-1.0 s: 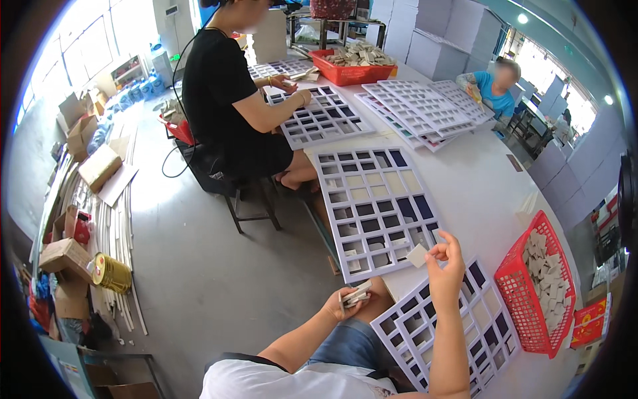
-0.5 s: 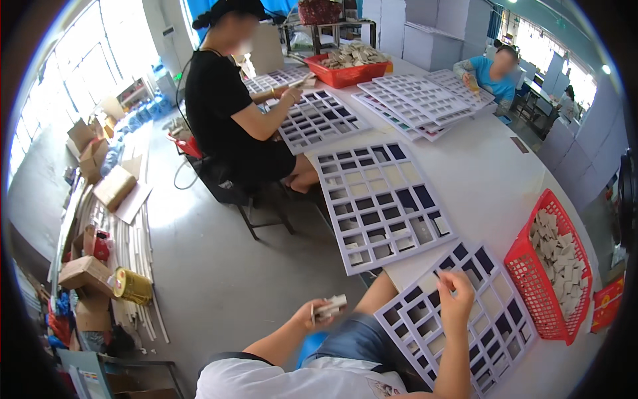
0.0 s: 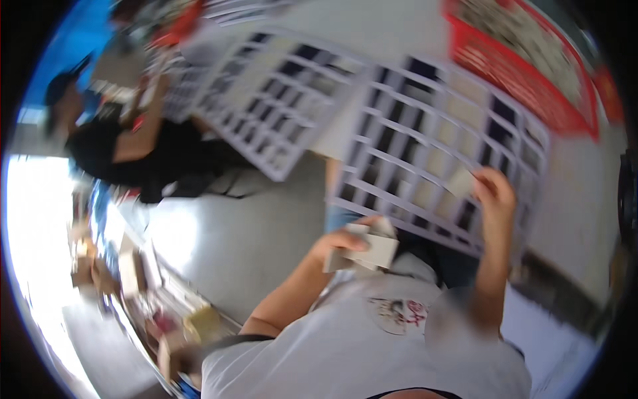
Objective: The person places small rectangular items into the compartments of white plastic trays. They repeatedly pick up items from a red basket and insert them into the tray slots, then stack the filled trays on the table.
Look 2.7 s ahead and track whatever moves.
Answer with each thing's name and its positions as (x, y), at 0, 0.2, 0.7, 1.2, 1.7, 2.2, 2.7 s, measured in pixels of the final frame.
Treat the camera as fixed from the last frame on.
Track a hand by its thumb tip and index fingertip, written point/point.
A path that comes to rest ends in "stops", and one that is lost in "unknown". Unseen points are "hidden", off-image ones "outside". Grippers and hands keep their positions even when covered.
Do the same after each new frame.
small beige rectangular tile: (460, 183) (464, 195) (466, 213) (458, 216) (458, 216) (474, 240) (564, 285)
bunch of beige tiles: (365, 247) (382, 251) (391, 252) (327, 188) (331, 181) (349, 207) (435, 264)
white compartment tray: (449, 150) (449, 150) (449, 150) (449, 150) (449, 150) (478, 170) (564, 236)
left hand: (359, 246)/(384, 226) (373, 250)/(402, 236) (387, 248)/(409, 234) (330, 185)/(326, 154) (334, 178)/(332, 157) (355, 206)/(357, 181) (437, 271)/(453, 247)
right hand: (478, 183)/(477, 175) (481, 194)/(478, 187) (482, 209)/(481, 202) (457, 240)/(465, 225) (516, 232)/(531, 230) (542, 274)/(547, 259) (585, 312)/(580, 302)

